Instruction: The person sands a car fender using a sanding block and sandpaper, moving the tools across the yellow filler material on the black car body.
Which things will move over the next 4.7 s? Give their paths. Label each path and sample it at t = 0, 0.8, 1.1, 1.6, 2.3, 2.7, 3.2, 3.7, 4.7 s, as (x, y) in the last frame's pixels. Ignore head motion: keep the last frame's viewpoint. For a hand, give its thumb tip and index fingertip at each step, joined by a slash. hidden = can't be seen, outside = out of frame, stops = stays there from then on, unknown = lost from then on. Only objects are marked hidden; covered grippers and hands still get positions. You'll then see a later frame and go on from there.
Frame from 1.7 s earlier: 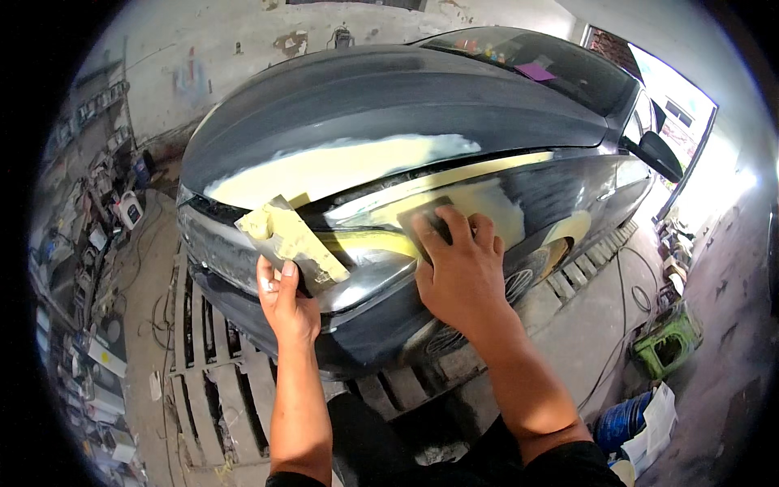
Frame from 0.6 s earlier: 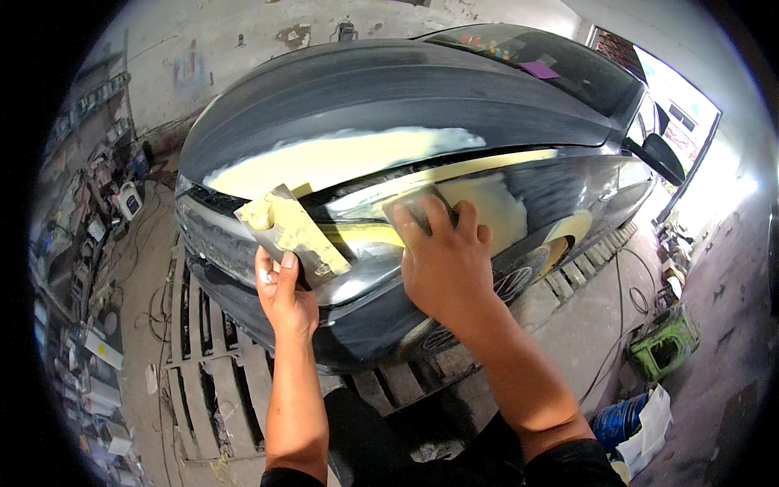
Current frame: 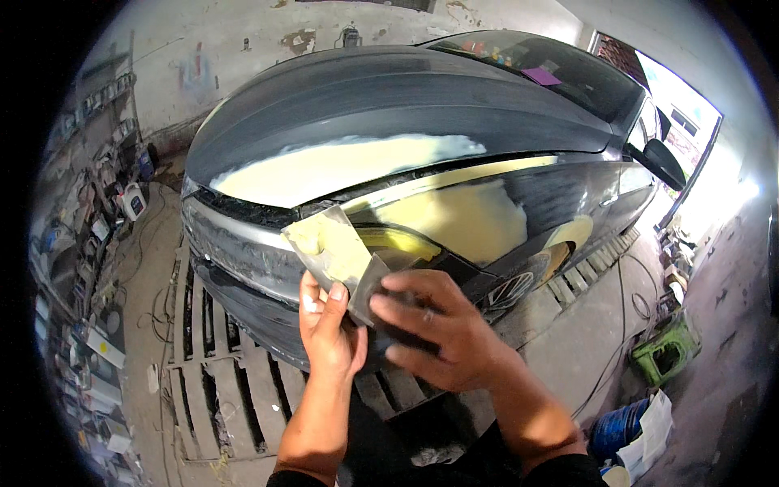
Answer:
metal plate with yellow filler: (331, 252) (307, 259) (307, 258) (310, 257) (327, 249) (311, 253) (317, 262) (312, 269) (311, 269)
dark flat spreader blade: (380, 298) (407, 226) (411, 222) (399, 223) (405, 277) (464, 214) (458, 216) (447, 212) (442, 227)
left hand: (338, 289)/(326, 256) (302, 277)/(292, 249) (302, 277)/(293, 249) (305, 275)/(296, 248) (330, 284)/(306, 253) (311, 276)/(292, 251) (317, 284)/(298, 258) (310, 288)/(293, 264) (311, 288)/(296, 265)
right hand: (396, 353)/(377, 305) (407, 268)/(399, 221) (412, 264)/(406, 216) (399, 263)/(392, 218) (411, 317)/(404, 273) (459, 245)/(459, 208) (454, 244)/(455, 207) (440, 241)/(442, 204) (437, 261)/(435, 221)

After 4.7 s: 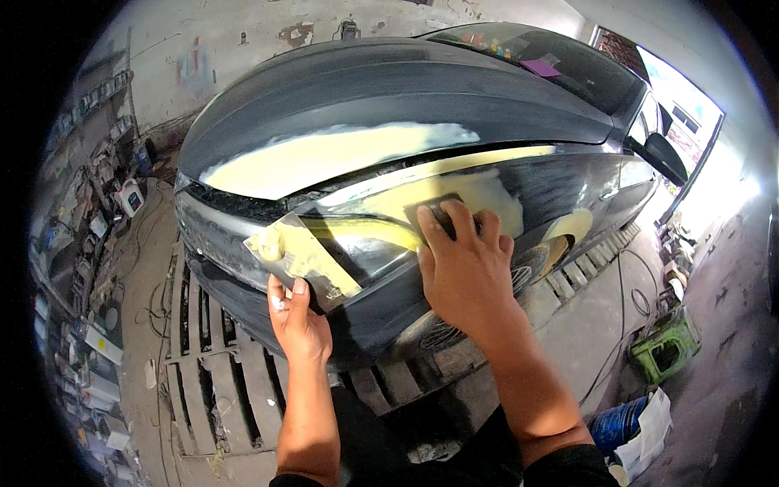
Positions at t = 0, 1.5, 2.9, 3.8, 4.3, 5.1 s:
metal plate with yellow filler: (301, 262) (303, 260) (304, 262) (301, 263) (384, 279) (344, 316)
dark flat spreader blade: (436, 218) (460, 214) (467, 214) (487, 223) (455, 318) (443, 214)
left hand: (300, 281)/(286, 257) (302, 281)/(286, 256) (302, 283)/(287, 258) (301, 285)/(282, 261) (386, 311)/(368, 278) (340, 339)/(327, 308)
right hand: (430, 253)/(428, 212) (465, 249)/(454, 215) (472, 250)/(448, 228) (492, 261)/(470, 237) (469, 356)/(457, 321) (440, 251)/(439, 210)

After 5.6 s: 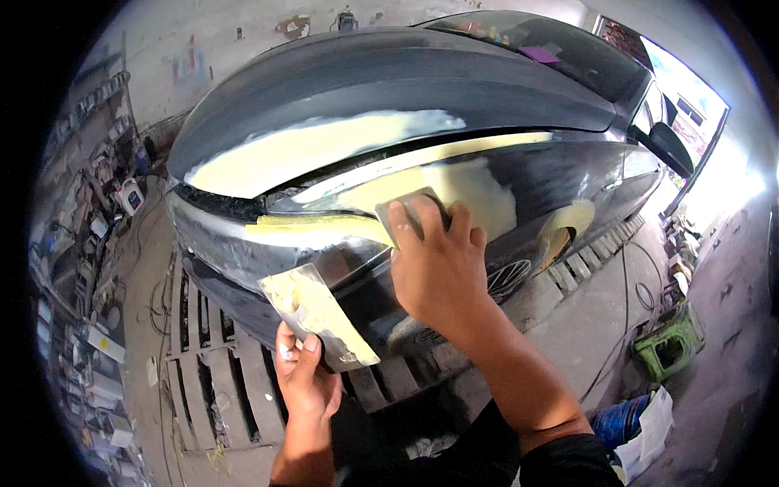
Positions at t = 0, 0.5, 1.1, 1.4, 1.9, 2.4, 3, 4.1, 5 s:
metal plate with yellow filler: (318, 315) (317, 315) (330, 314) (375, 312) (376, 302) (448, 319) (417, 358) (348, 298) (352, 298)
dark flat spreader blade: (409, 215) (401, 217) (461, 242) (450, 329) (465, 363) (455, 362) (462, 345) (474, 235) (451, 217)
left hand: (313, 338)/(302, 305) (314, 338)/(301, 304) (326, 335)/(314, 301) (365, 332)/(355, 298) (376, 334)/(359, 296) (428, 358)/(434, 321) (399, 361)/(407, 339) (343, 314)/(336, 291) (346, 314)/(337, 292)
right hand: (404, 254)/(404, 207) (392, 255)/(396, 207) (461, 278)/(457, 236) (457, 367)/(450, 321) (479, 373)/(466, 351) (461, 352)/(464, 330) (494, 372)/(483, 352) (484, 271)/(468, 237) (466, 249)/(441, 226)

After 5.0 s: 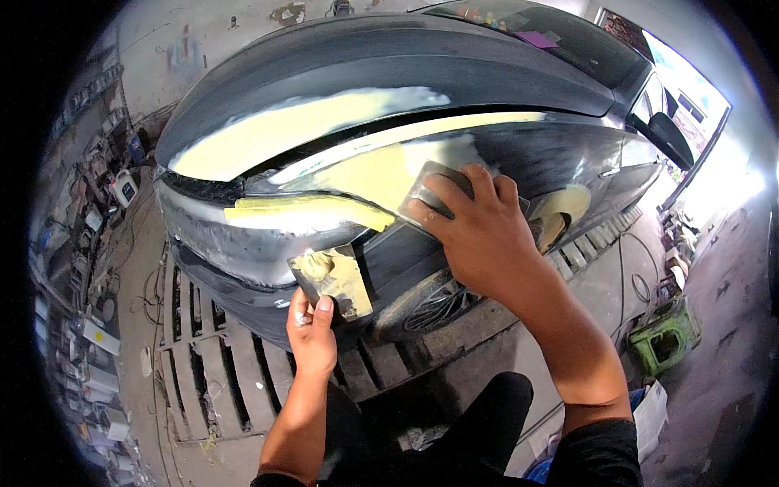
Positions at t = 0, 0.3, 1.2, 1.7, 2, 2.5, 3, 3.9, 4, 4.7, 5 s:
metal plate with yellow filler: (332, 282) (327, 286) (323, 286) (365, 296) (329, 303) (335, 307) (338, 301) (338, 301) (340, 302) (336, 312) (334, 309)
dark flat spreader blade: (435, 197) (448, 205) (481, 227) (440, 310) (458, 222) (435, 202) (477, 227) (481, 234) (484, 235) (436, 191) (454, 214)
left hand: (326, 300)/(318, 277) (324, 303)/(311, 279) (318, 304)/(307, 281) (361, 322)/(350, 289) (323, 326)/(307, 285) (327, 328)/(319, 298) (330, 322)/(317, 287) (330, 322)/(317, 288) (333, 322)/(320, 288) (326, 331)/(314, 297) (325, 328)/(316, 298)
right hand: (450, 232)/(423, 208) (458, 239)/(436, 215) (492, 260)/(469, 237) (465, 361)/(443, 333) (465, 260)/(447, 232) (447, 234)/(425, 208) (487, 262)/(463, 235) (487, 268)/(468, 242) (491, 271)/(473, 244) (447, 229)/(423, 204) (467, 248)/(444, 221)

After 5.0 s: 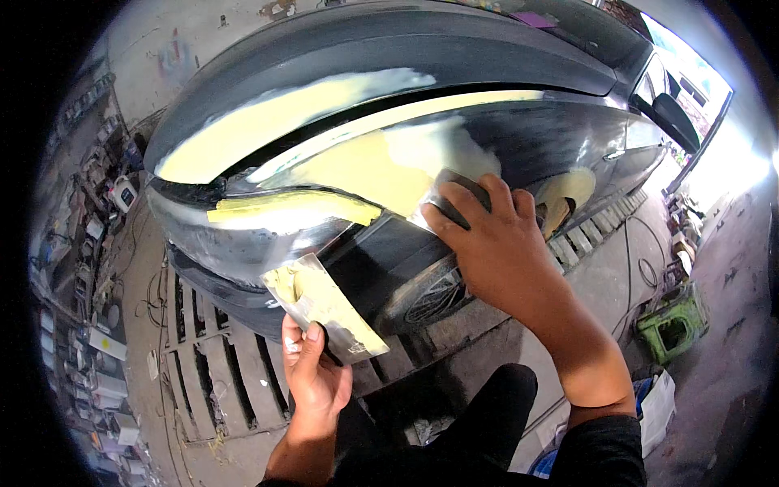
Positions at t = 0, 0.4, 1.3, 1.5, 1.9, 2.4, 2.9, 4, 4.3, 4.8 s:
metal plate with yellow filler: (324, 308) (352, 306) (367, 389) (363, 389) (355, 390) (361, 389) (366, 386) (362, 384) (397, 388) (338, 299)
dark flat spreader blade: (448, 202) (483, 264) (356, 311) (349, 314) (341, 316) (352, 314) (360, 317) (359, 317) (403, 316) (464, 335)
left hand: (314, 328)/(305, 297) (338, 329)/(327, 294) (361, 399)/(365, 377) (349, 398)/(352, 377) (341, 400)/(349, 377) (350, 398)/(355, 374) (351, 396)/(363, 366) (350, 392)/(361, 364) (376, 392)/(393, 368) (332, 331)/(321, 289)
right hand: (464, 239)/(437, 211) (487, 312)/(472, 275) (403, 242)/(420, 232) (359, 193)/(382, 175) (356, 189)/(378, 176) (399, 208)/(426, 200) (437, 230)/(456, 222) (461, 280)/(462, 238) (456, 329)/(442, 304) (483, 346)/(485, 307)

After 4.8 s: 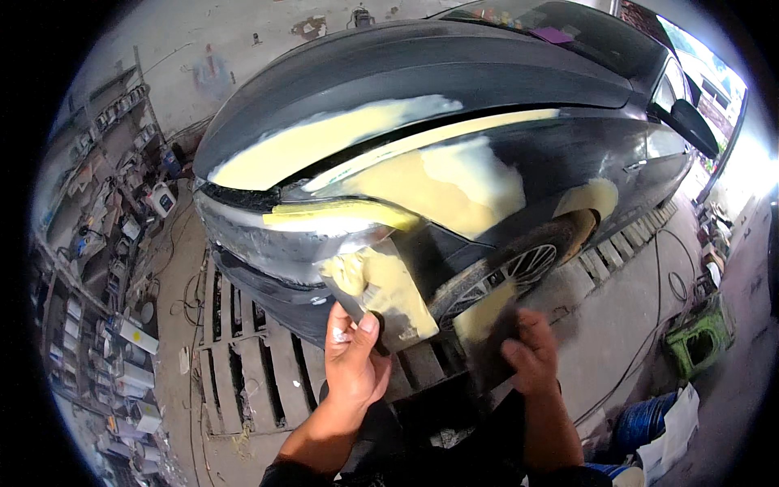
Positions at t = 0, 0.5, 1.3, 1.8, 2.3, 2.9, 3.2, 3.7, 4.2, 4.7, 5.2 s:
metal plate with yellow filler: (379, 293) (440, 315) (389, 361) (385, 319) (321, 284) (331, 285) (330, 285) (330, 286) (331, 286) (319, 288) (322, 288)
dark flat spreader blade: (489, 334) (457, 347) (423, 341) (434, 290) (424, 252) (374, 198) (367, 198) (356, 202) (347, 208) (344, 211) (358, 202)
left hand: (372, 321)/(364, 286) (416, 352)/(426, 314) (373, 358)/(383, 340) (374, 336)/(375, 308) (314, 299)/(313, 283) (322, 298)/(322, 283) (321, 298)/(324, 285) (323, 298)/(323, 285) (324, 299)/(324, 284) (312, 299)/(312, 283) (313, 297)/(314, 281)
right hand: (506, 344)/(509, 308) (470, 342)/(472, 308) (458, 370)/(435, 349) (434, 338)/(425, 307) (427, 287)/(418, 246) (371, 239)/(359, 198) (363, 240)/(354, 195) (352, 241)/(345, 198) (342, 242)/(338, 202) (335, 245)/(334, 205) (356, 238)/(349, 199)

